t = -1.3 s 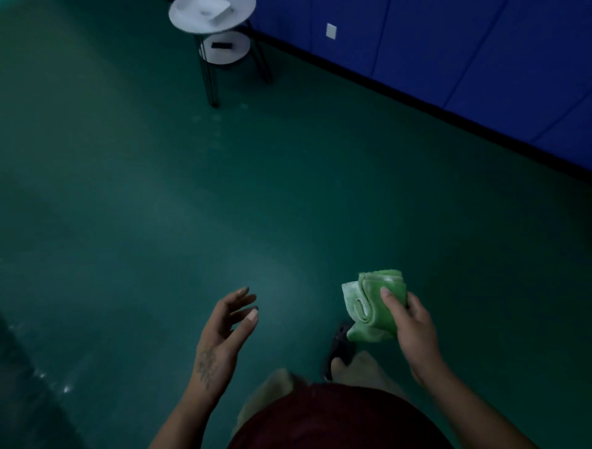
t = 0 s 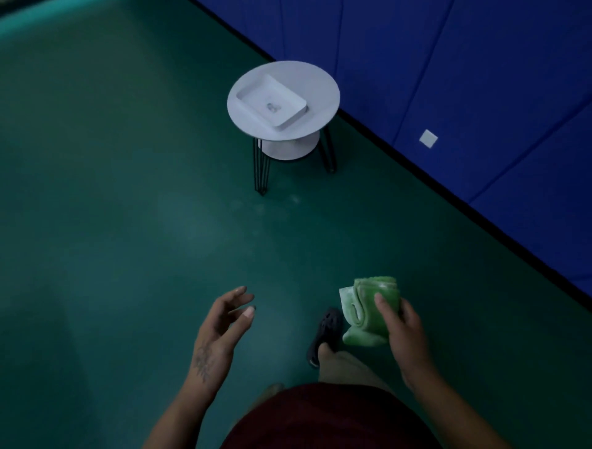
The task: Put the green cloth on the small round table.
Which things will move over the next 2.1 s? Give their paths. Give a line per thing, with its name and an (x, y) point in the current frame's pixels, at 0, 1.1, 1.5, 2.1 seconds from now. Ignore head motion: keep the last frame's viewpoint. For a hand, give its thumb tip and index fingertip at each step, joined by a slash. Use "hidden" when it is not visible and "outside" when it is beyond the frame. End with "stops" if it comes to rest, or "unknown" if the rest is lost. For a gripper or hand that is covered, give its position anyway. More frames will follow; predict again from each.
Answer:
green cloth: (369, 310) (312, 55) (296, 40) (265, 47)
left hand: (251, 314)/(247, 293) (257, 66)/(251, 68) (248, 30)/(242, 36) (232, 11)/(228, 24)
right hand: (378, 297)/(374, 296) (312, 52)/(317, 63) (294, 41)/(299, 44) (273, 33)/(278, 35)

